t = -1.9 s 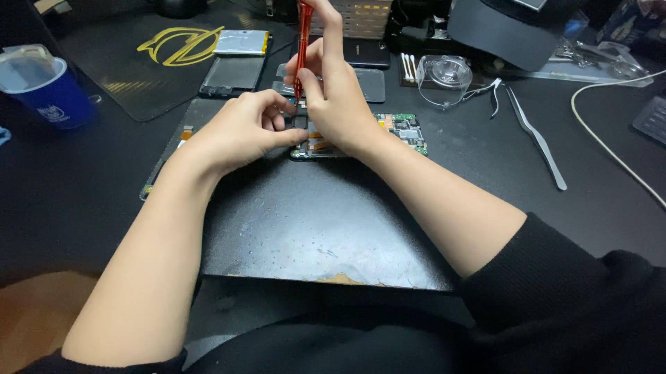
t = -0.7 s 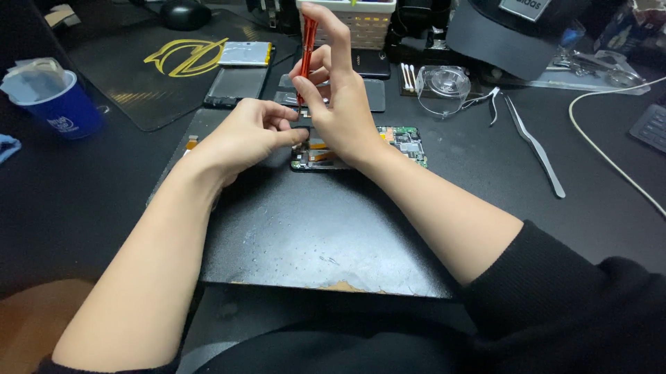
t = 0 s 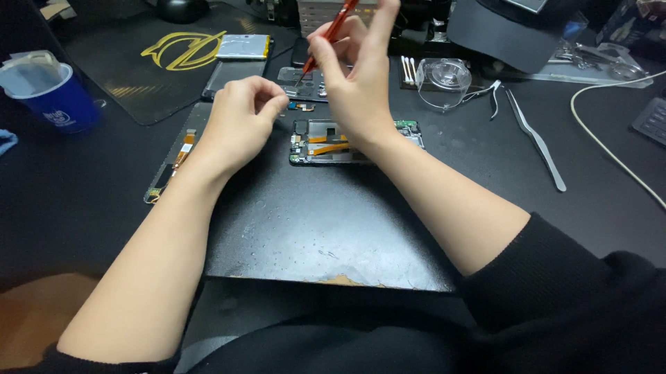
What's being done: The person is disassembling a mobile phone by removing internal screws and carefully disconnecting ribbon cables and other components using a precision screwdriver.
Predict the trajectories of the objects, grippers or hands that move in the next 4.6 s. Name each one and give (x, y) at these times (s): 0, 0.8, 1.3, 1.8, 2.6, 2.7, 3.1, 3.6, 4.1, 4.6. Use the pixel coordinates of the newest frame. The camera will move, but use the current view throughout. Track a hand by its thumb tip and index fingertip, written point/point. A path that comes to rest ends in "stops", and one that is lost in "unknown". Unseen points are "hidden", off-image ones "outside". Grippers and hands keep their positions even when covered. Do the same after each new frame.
red precision screwdriver: (329, 35) (376, 24) (373, 33) stops
black phone speaker module: (300, 134) (300, 134) (300, 134) (300, 134) (300, 134) (300, 134) (304, 129) (259, 68) (215, 104) (219, 116)
left hand: (284, 99)/(287, 103) outside/(361, 7) (437, 43)/(442, 50) outside/(317, 23) (310, 169)/(307, 126) (310, 167)/(308, 126) (313, 150)/(309, 122) (238, 47)/(238, 51) (182, 85)/(183, 99) (192, 93)/(186, 101)
right hand: (315, 39)/outside (353, 28)/outside (346, 45)/(394, 1) (347, 46)/outside (358, 32)/outside (358, 32)/outside (356, 34)/outside (354, 34)/outside (354, 37)/outside (353, 39)/outside

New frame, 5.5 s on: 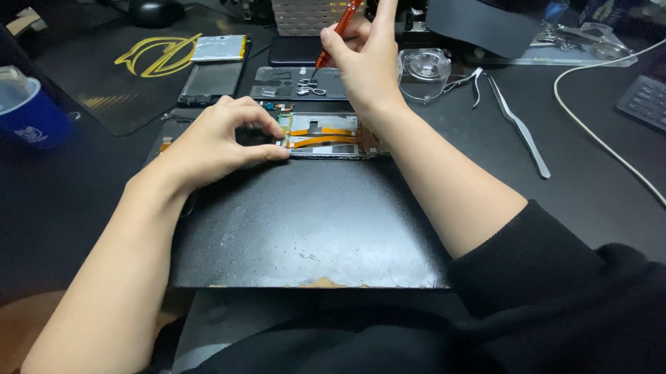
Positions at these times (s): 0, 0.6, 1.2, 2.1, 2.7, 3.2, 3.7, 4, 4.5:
red precision screwdriver: (337, 32) (333, 32) (321, 43) (300, 62) (299, 62) (300, 59) (330, 31) (349, 29) (363, 99)
left hand: (286, 160)/(281, 143) (288, 157)/(285, 144) (291, 153)/(286, 149) (293, 153)/(286, 152) (293, 154)/(284, 151) (291, 157)/(276, 152) (295, 147)/(277, 148) (291, 137)/(273, 144) (291, 140)/(277, 145)
right hand: (325, 32)/outside (316, 44)/outside (306, 52)/outside (289, 72)/(299, 10) (288, 73)/(299, 6) (289, 73)/(300, 5) (319, 31)/outside (349, 2)/(357, 7) (362, 135)/(365, 138)

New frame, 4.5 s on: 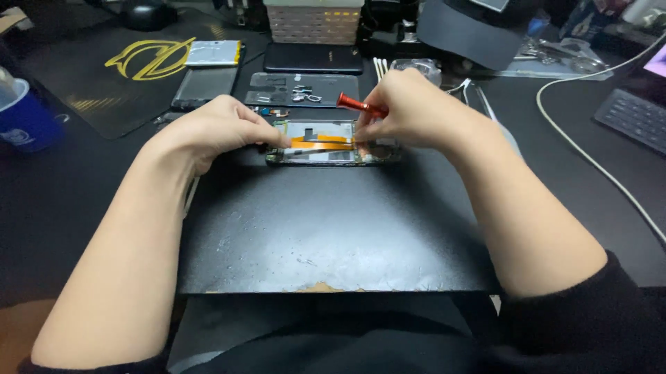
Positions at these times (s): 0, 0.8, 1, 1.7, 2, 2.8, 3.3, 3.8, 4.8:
red precision screwdriver: (363, 107) (340, 136) (339, 147) (336, 154) (337, 153) (343, 147) (346, 146) (345, 148) (427, 41)
orange ribbon cable: (323, 145) (324, 146) (316, 147) (321, 145) (322, 145) (317, 145) (313, 137) (305, 109) (315, 115)
left hand: (293, 145)/(278, 150) (289, 150)/(281, 144) (293, 150)/(284, 144) (292, 151)/(283, 146) (291, 149)/(282, 145) (285, 145)/(283, 143) (280, 132)/(274, 136) (280, 110)/(271, 121) (284, 111)/(277, 109)
right hand: (362, 141)/(364, 145) (360, 143)/(359, 135) (368, 145)/(365, 142) (365, 150)/(364, 145) (363, 152)/(362, 146) (360, 155)/(365, 143) (358, 155)/(363, 144) (358, 159)/(358, 147) (394, 60)/(395, 70)

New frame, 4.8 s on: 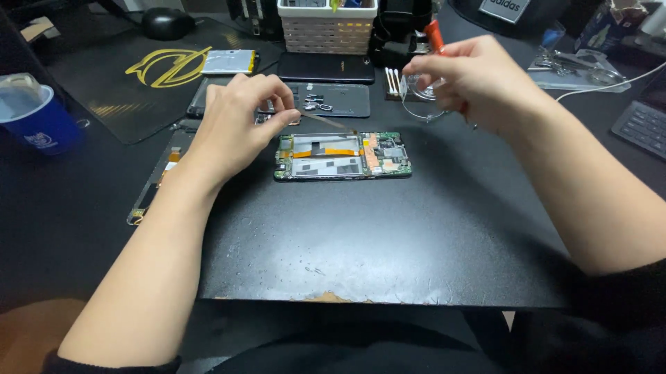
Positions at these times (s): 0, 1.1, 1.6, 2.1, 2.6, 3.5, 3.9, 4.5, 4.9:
red precision screwdriver: (439, 50) (424, 74) (424, 71) (413, 83) (389, 112) (369, 127) (368, 126) (304, 82) (312, 92)
orange ribbon cable: (327, 122) hidden (349, 121) (352, 124) (352, 122) (372, 119) stops
left hand: (296, 117)/(289, 115) (325, 97)/(318, 99) (317, 121)/(320, 122) (318, 121)/(320, 123) (324, 127)/(320, 131) (293, 188)/(287, 156) (292, 188)/(285, 145) (296, 180)/(295, 136) (295, 178)/(294, 135)
right hand: (406, 68)/(407, 78) (394, 90)/(399, 99) (395, 90)/(399, 97) (389, 99)/(392, 111) (383, 124)/(385, 119) (363, 162)/(360, 142) (361, 158)/(360, 142) (300, 67)/(310, 53) (308, 76)/(327, 54)

